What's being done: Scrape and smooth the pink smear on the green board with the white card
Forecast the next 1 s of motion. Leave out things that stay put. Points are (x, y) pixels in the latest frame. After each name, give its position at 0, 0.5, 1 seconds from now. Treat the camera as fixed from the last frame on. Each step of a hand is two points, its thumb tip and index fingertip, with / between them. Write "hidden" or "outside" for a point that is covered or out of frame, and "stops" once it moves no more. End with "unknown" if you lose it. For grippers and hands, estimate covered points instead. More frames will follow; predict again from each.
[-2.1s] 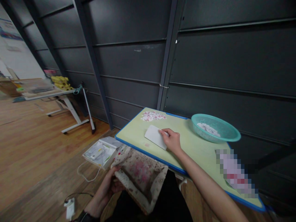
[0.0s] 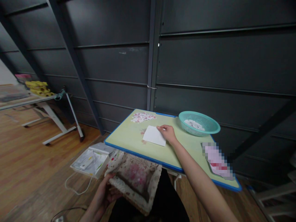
white plastic card: (154, 136) (152, 138) (158, 129)
right hand: (158, 127)/(158, 130) (154, 131)/(156, 133) (163, 122)/(163, 126)

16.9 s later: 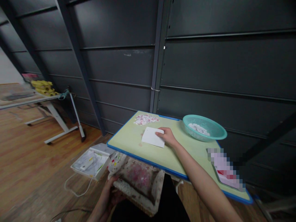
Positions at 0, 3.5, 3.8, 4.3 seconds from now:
white plastic card: (153, 137) (155, 146) (154, 149) (150, 144)
right hand: (155, 133)/(156, 134) (157, 142)/(159, 141) (155, 144)/(157, 143) (152, 140)/(155, 140)

